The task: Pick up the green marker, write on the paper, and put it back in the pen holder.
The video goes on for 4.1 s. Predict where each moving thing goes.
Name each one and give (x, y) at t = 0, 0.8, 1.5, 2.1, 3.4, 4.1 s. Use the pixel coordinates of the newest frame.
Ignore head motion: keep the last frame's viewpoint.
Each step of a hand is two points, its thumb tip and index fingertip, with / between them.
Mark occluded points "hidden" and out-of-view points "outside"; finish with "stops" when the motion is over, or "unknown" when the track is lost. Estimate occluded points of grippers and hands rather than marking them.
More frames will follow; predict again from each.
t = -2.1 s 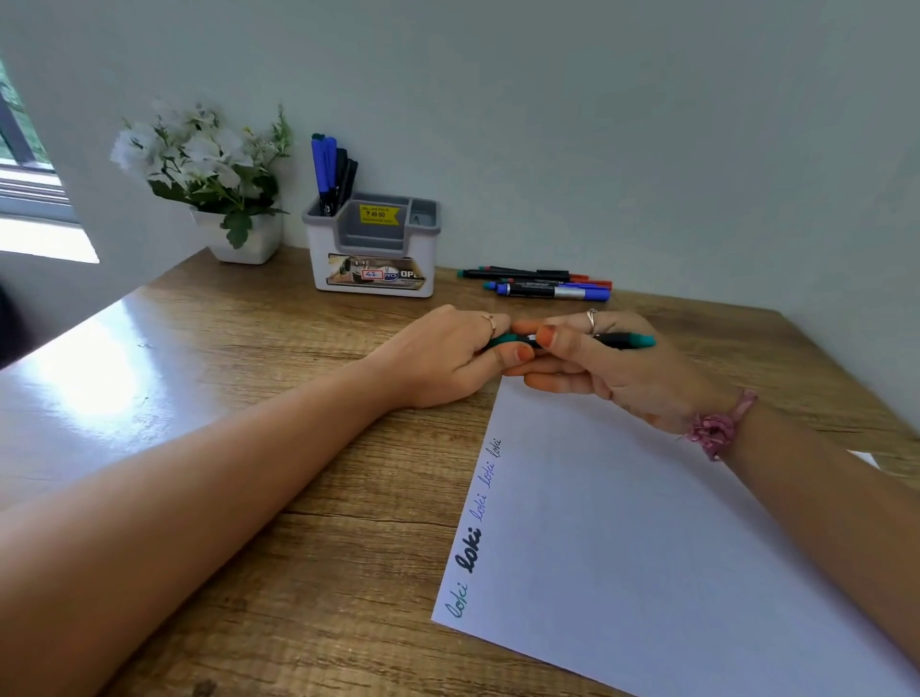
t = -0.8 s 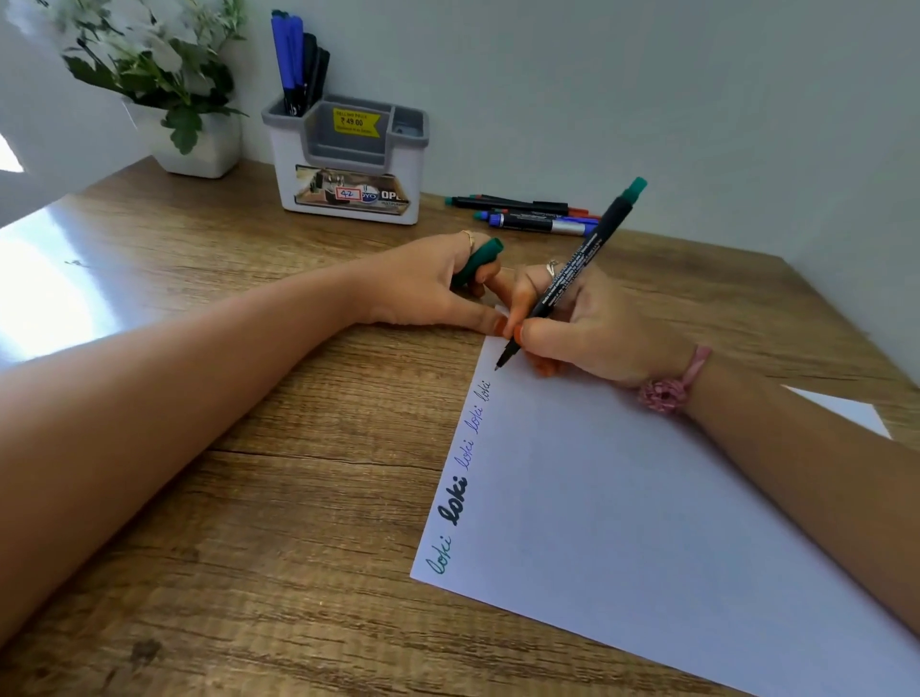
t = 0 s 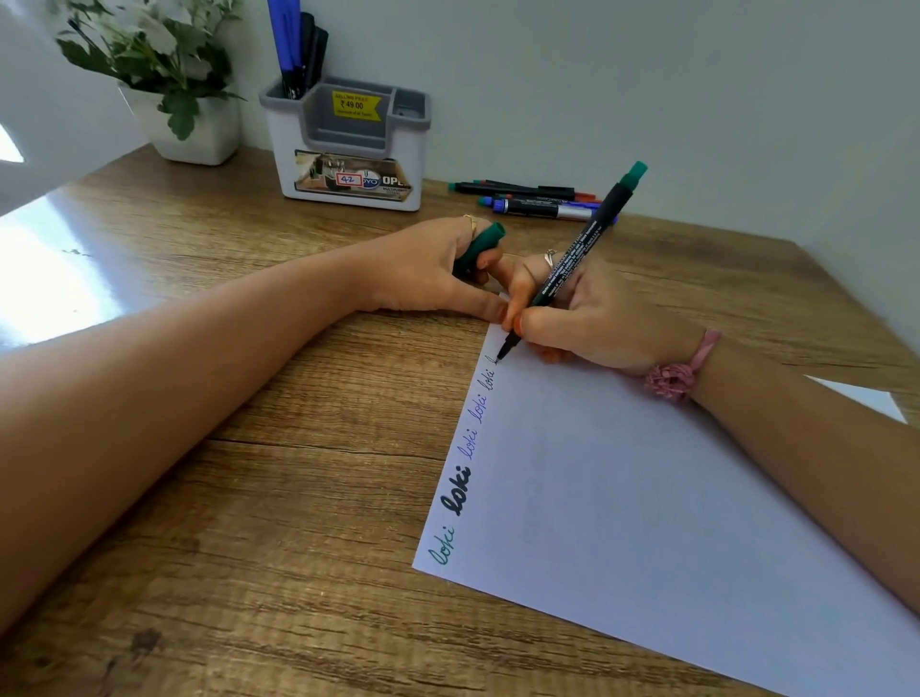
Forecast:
green marker: (574, 259) (577, 251) (576, 243) (604, 218) (574, 223) (510, 229)
green marker cap: (480, 247) (480, 248) (480, 248) (477, 246) (471, 218) (459, 180)
left hand: (518, 313)/(492, 275) (515, 303)/(490, 277) (515, 302)/(491, 278) (507, 304)/(486, 272) (499, 226)/(508, 203) (470, 188)/(472, 179)
right hand: (506, 319)/(510, 321) (509, 315)/(515, 317) (511, 306)/(515, 310) (531, 261)/(535, 267) (545, 230)/(541, 213) (523, 248)/(526, 257)

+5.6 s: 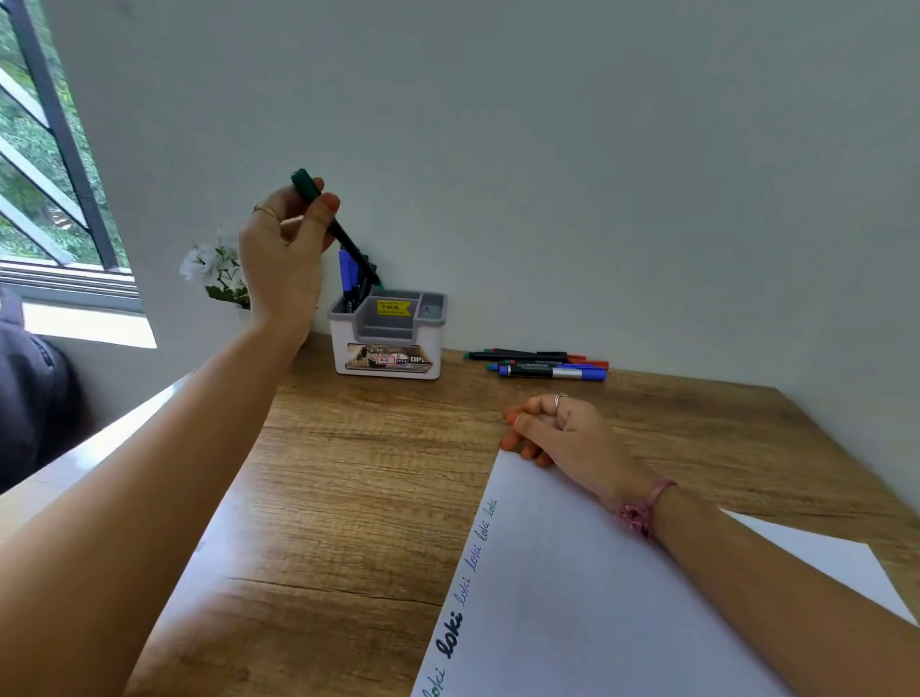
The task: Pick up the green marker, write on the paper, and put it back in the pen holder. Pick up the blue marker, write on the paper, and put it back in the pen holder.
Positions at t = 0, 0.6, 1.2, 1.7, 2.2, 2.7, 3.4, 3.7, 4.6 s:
green marker: (339, 234) (347, 271) (361, 284) stops
green marker cap: (309, 190) (347, 249) (362, 272) stops
thick blue marker with black and white barrel: (551, 371) (551, 371) (551, 371) (554, 375) (549, 373) (488, 381) (565, 375) (544, 383) (566, 384)
thick blue marker cap: (594, 375) (594, 375) (594, 375) (592, 376) (588, 375) (513, 418) hidden hidden (449, 393)
left hand: (329, 196)/(323, 185) (356, 252)/(345, 247) (440, 282)/(443, 272) (522, 372)/(520, 354) (515, 367)/(510, 357) (461, 337)/(471, 327) (533, 380)/(539, 385) (525, 388)/(523, 397) (504, 394)/(487, 386)
right hand: (510, 413)/(504, 421) (512, 414)/(505, 421) (510, 413)/(506, 421) (512, 413)/(504, 418) (510, 413)/(506, 419) (530, 383)/(514, 402) (553, 351)/(539, 367) (534, 374)/(517, 382) (548, 365)/(531, 373)

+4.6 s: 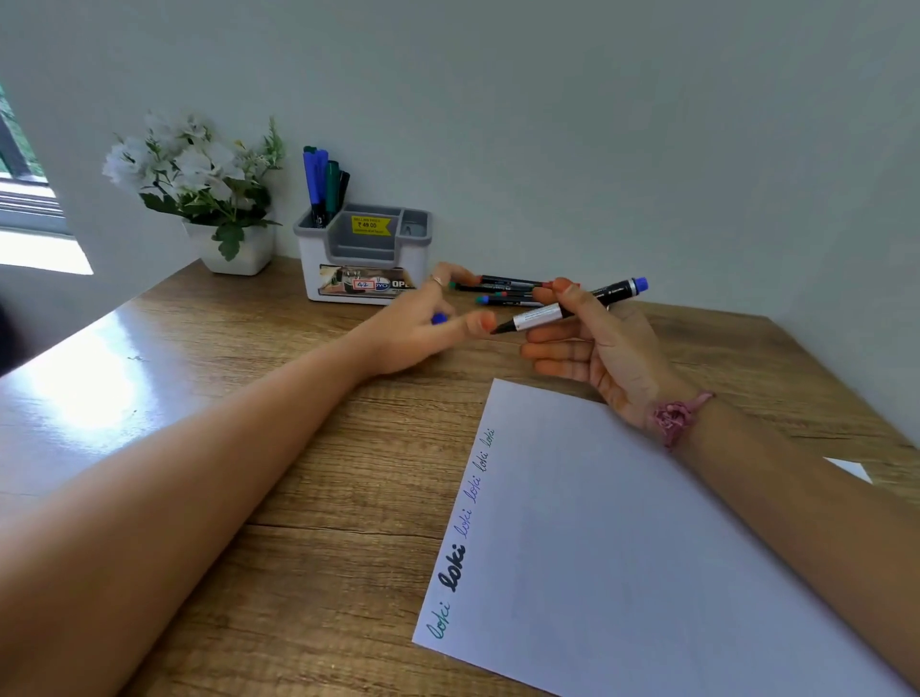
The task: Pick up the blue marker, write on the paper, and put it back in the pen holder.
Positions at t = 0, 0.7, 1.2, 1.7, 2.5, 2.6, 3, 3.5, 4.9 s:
thick blue marker with black and white barrel: (569, 306) (551, 343) (550, 342) (539, 350) (541, 344) (540, 345) (543, 342) (545, 339) (554, 323)
thick blue marker cap: (440, 318) (455, 348) (454, 348) (451, 346) (450, 345) (450, 345) (450, 345) (451, 344) (449, 315)
left hand: (505, 315)/(481, 309) (506, 385)/(507, 370) (502, 384)/(503, 373) (501, 378)/(499, 369) (502, 379)/(500, 371) (501, 378)/(499, 370) (502, 378)/(498, 370) (499, 376)/(496, 369) (461, 319)/(460, 291)
right hand: (554, 283)/(531, 294) (513, 376)/(512, 365) (513, 377)/(522, 377) (508, 384)/(514, 380) (506, 380)/(515, 372) (505, 379)/(514, 375) (505, 376)/(515, 371) (507, 371)/(522, 368) (537, 311)/(546, 313)

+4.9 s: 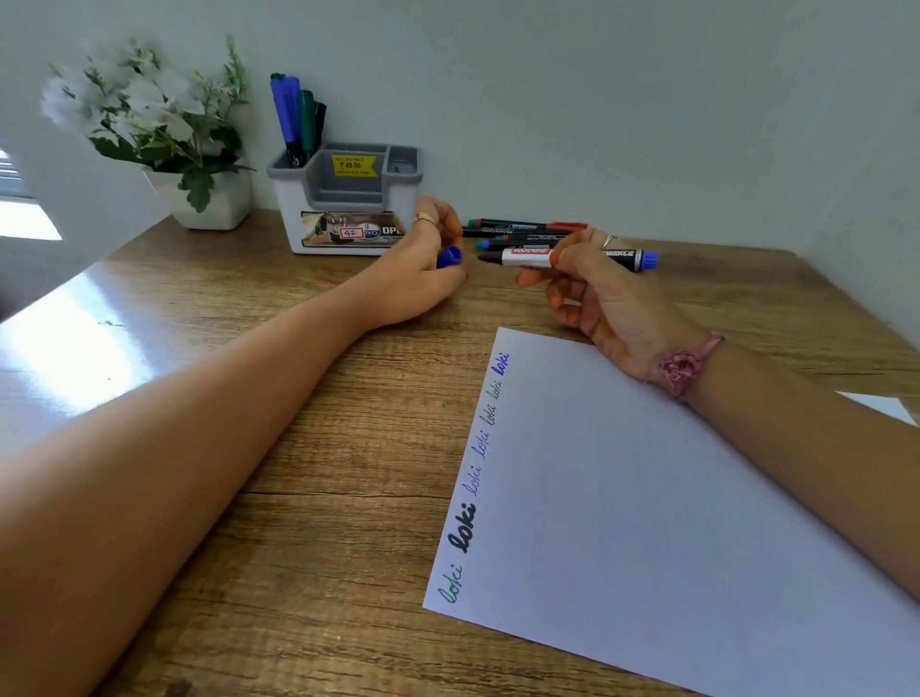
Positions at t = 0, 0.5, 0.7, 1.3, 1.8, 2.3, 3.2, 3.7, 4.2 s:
thick blue marker with black and white barrel: (568, 259) (557, 245) (556, 246) (526, 257) (529, 261) (537, 230) (545, 253) (374, 40) (400, 137)
thick blue marker cap: (448, 257) (458, 249) (460, 246) (463, 247) (468, 247) (476, 202) (522, 191) outside (400, 95)
left hand: (461, 266)/(459, 234) (476, 269)/(458, 219) (474, 264)/(457, 217) (476, 263)/(481, 233) (483, 261)/(491, 240) (498, 212)/(489, 180) (511, 171)/(539, 179) outside (416, 88)/(388, 84)
right hand: (546, 251)/(556, 252) (545, 243)/(544, 229) (545, 247)/(543, 232) (525, 269)/(527, 242) (531, 260)/(526, 253) (542, 237)/(535, 237) (538, 249)/(522, 283) (517, 274)/(503, 264) (520, 282)/(503, 267)

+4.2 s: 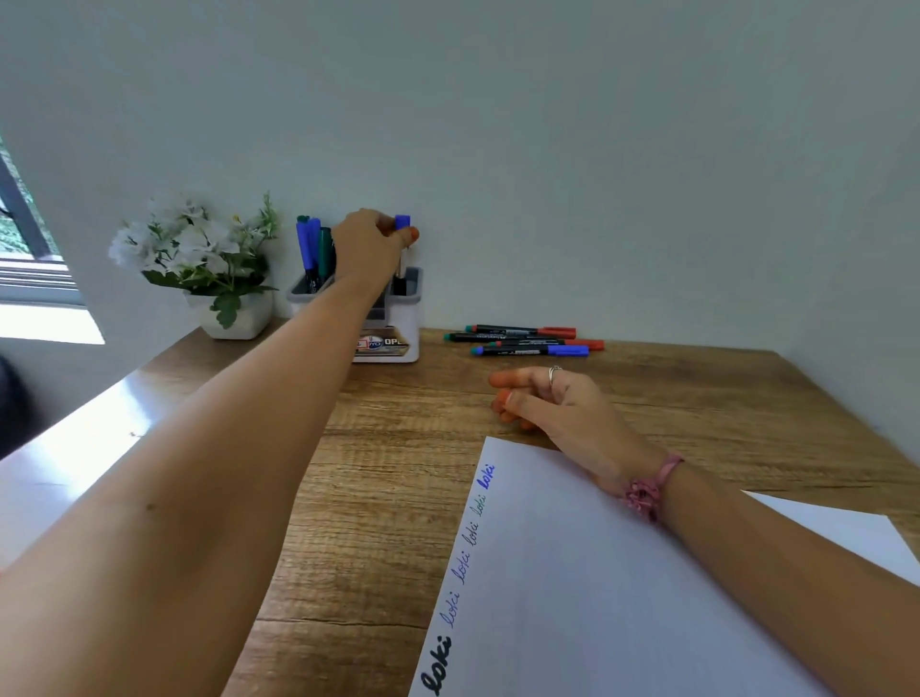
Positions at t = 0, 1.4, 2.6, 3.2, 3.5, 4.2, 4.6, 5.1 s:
slim blue marker with teal end: (530, 351) (521, 372) (546, 392) (590, 379) (585, 401) (544, 373) stops
slim blue marker cap: (568, 351) hidden (481, 401) (460, 384) stops
left hand: (416, 224)/(393, 220) (534, 349)/(549, 308) (516, 402)/(463, 426) (484, 439)/(473, 411) (493, 447)/(477, 418) (488, 439)/(471, 418) (487, 438)/(461, 408) (484, 436)/(463, 408)
right hand: (503, 393)/(488, 379) (502, 385)/(497, 377) (523, 384)/(495, 391) (543, 378)/(527, 387) (519, 432)/(514, 422) (503, 416)/(507, 413) stops

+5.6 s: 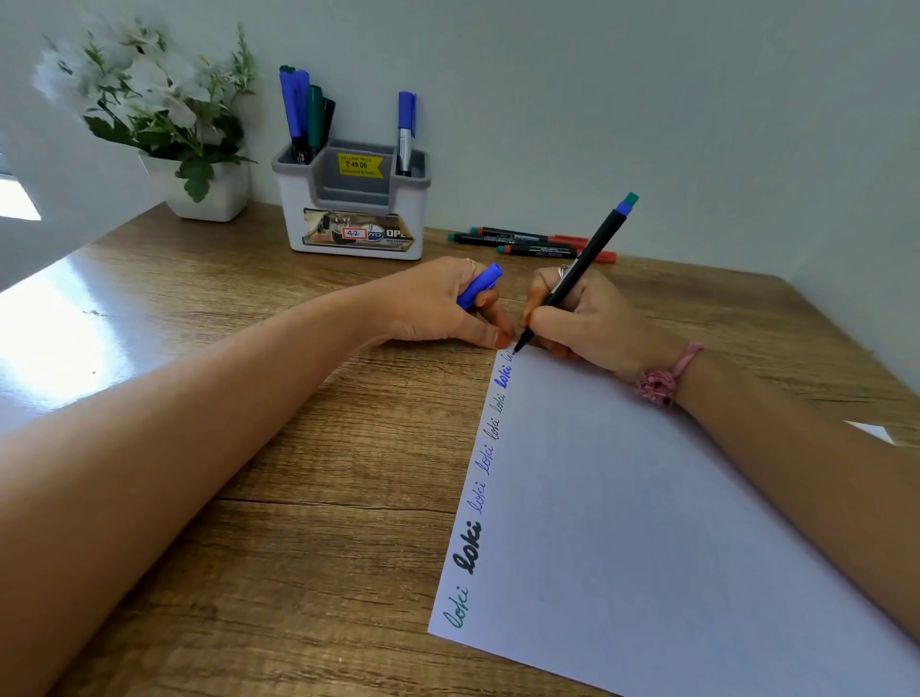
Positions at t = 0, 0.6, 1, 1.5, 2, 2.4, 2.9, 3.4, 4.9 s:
slim blue marker with teal end: (576, 272) (578, 269) (576, 269) (614, 263) (571, 270) (550, 266) (523, 275) (528, 241) (426, 136)
slim blue marker cap: (480, 285) (480, 282) (480, 282) (476, 266) (484, 269) (491, 269) (467, 270) (463, 237) (428, 105)
left hand: (503, 340)/(482, 308) (504, 339)/(488, 306) (502, 339)/(484, 306) (509, 281)/(482, 288) (493, 262)/(504, 284) (495, 265)/(495, 250) (472, 234)/(472, 272) (492, 241)/(495, 220) (528, 213)/(529, 211)
right hand: (526, 319)/(531, 318) (526, 313)/(536, 314) (523, 313)/(535, 313) (582, 248)/(541, 246) (545, 252)/(555, 265) (573, 250)/(535, 251) (534, 267)/(530, 276) (551, 235)/(548, 237) (600, 228)/(584, 230)

